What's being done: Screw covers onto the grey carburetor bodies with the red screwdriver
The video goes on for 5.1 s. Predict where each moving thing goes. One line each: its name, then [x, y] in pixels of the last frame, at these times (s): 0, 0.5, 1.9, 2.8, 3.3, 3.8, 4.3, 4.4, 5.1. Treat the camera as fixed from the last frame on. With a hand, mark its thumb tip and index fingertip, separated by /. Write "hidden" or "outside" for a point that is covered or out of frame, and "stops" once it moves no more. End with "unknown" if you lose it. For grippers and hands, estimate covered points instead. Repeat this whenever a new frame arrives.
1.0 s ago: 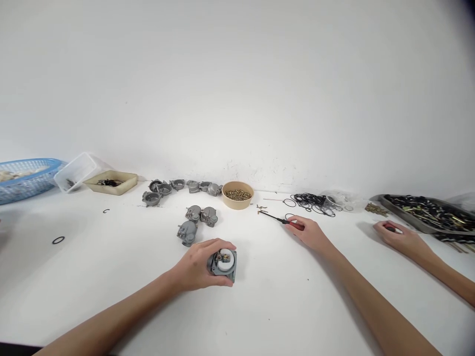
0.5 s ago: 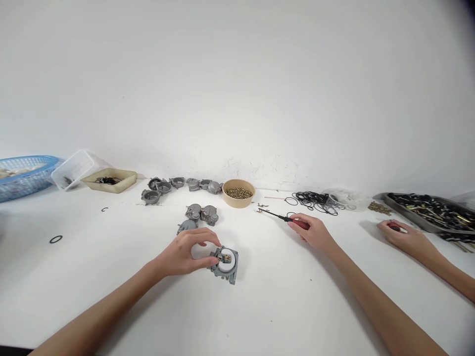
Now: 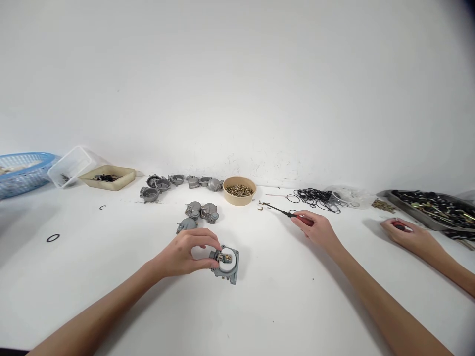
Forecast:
grey carburetor body: [226, 264] [226, 265] [227, 260] [234, 246] stops
red-handled screwdriver: [292, 215] [294, 213] [277, 224] stops
grey carburetor cover: [210, 213] [210, 213] [210, 213] [210, 213] [225, 218] [242, 213] [237, 237] stops
left hand: [220, 262]/[222, 252] [221, 263]/[222, 254] [221, 261]/[225, 245] [240, 270]/[244, 234] [236, 270]/[243, 234] [235, 265]/[240, 233] [234, 263]/[233, 242] stops
right hand: [292, 218]/[293, 217] [295, 215]/[295, 218] [281, 228]/[278, 226] [227, 211]/[198, 212] [235, 218]/[226, 223] [247, 213]/[246, 214] [234, 229]/[246, 224] [232, 229]/[245, 224] [232, 226]/[245, 226]

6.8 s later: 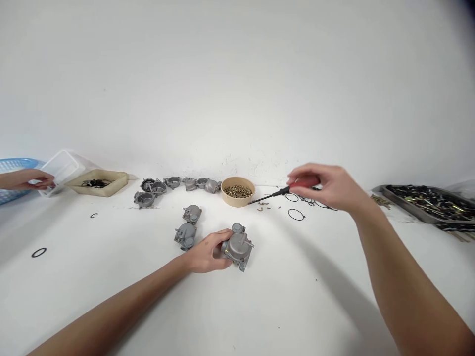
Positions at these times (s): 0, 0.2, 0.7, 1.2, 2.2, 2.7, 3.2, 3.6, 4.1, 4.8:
red-handled screwdriver: [286, 190] [288, 190] [272, 219] [266, 220] stops
left hand: [231, 264]/[236, 254] [227, 267]/[232, 257] [229, 271]/[234, 253] [232, 271]/[235, 257] [232, 272]/[237, 254] [234, 268]/[240, 254] [232, 257]/[242, 251] [232, 258]/[244, 248] [231, 257]/[245, 237] [230, 257]/[245, 238]
right hand: [290, 191]/[290, 182] [291, 176]/[291, 166] [267, 208]/[263, 204] [259, 212]/[254, 206] [264, 210]/[258, 205] [262, 211]/[255, 206] [262, 211]/[255, 206] [261, 211]/[254, 205] [264, 212]/[249, 199] [259, 219]/[250, 193]

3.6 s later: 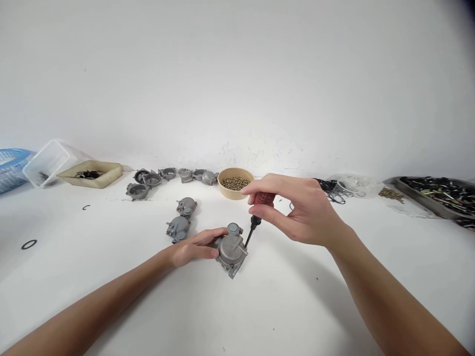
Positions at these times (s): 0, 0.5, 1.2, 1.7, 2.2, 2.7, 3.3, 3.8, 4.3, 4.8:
left hand: [222, 256]/[237, 244] [221, 255]/[240, 232] stops
right hand: [253, 206]/[243, 200] [256, 207]/[237, 192] [249, 217]/[236, 185] [252, 215]/[232, 192] [260, 212]/[232, 191] [257, 211]/[233, 188] [255, 214]/[231, 192] [257, 214]/[230, 189] [252, 214]/[235, 200] [250, 218]/[231, 197]

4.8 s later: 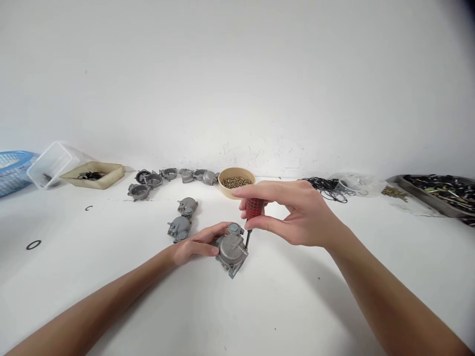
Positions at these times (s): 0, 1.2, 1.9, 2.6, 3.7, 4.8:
red-handled screwdriver: [252, 220] [247, 231] [257, 222] [255, 216] [249, 226] [244, 227]
grey carburetor cover: [232, 246] [231, 248] [230, 247] [225, 234] [230, 249] [229, 249]
left hand: [221, 256]/[241, 234] [236, 268]/[238, 236] [238, 265]/[231, 236] [233, 245]/[226, 226] [235, 271]/[232, 239] [234, 270]/[232, 239]
right hand: [250, 218]/[231, 197] [251, 226]/[227, 215] [259, 218]/[249, 193] [256, 210]/[248, 191] [248, 221]/[237, 199] [246, 221]/[233, 199]

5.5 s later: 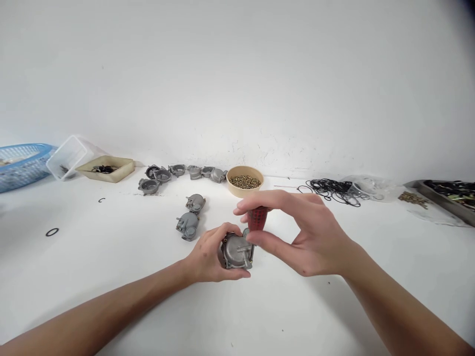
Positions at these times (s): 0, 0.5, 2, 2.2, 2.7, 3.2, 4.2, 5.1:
grey carburetor body: [235, 254] [233, 254] [233, 252] [233, 253] [233, 253] [233, 253] hidden [232, 243]
red-handled screwdriver: [255, 229] [260, 233] [255, 233] [257, 237] [252, 233] [254, 239] [250, 229] [249, 226]
grey carburetor cover: [237, 250] [236, 249] [236, 248] [236, 249] [236, 249] [236, 249] hidden [235, 239]
right hand: [251, 232]/[237, 214] [265, 226]/[242, 213] [261, 228]/[241, 206] [266, 229]/[239, 212] [261, 234]/[241, 213] [265, 239]/[238, 230] [256, 232]/[233, 210] [256, 225]/[240, 209]

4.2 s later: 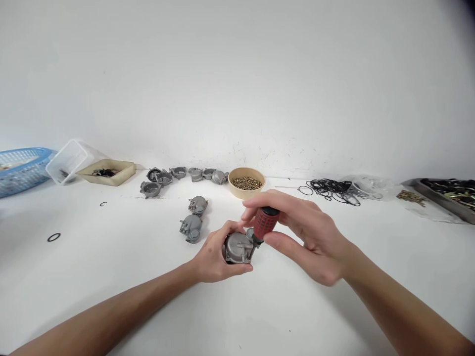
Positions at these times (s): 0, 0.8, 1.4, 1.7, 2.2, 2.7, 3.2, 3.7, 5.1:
red-handled screwdriver: [260, 230] [258, 227] [259, 217] [262, 215] [259, 213] [263, 202] [273, 186] [275, 184] [280, 181]
grey carburetor cover: hidden [240, 240] [237, 234] [237, 236] [237, 234] [237, 231] [234, 226] [238, 235] [247, 227]
right hand: [266, 233]/[245, 212] [265, 226]/[250, 211] [259, 217]/[250, 184] [270, 214]/[254, 182] [254, 209]/[251, 184] [262, 193]/[262, 168] [274, 174]/[278, 160] [276, 171]/[282, 157] [280, 169]/[288, 155]

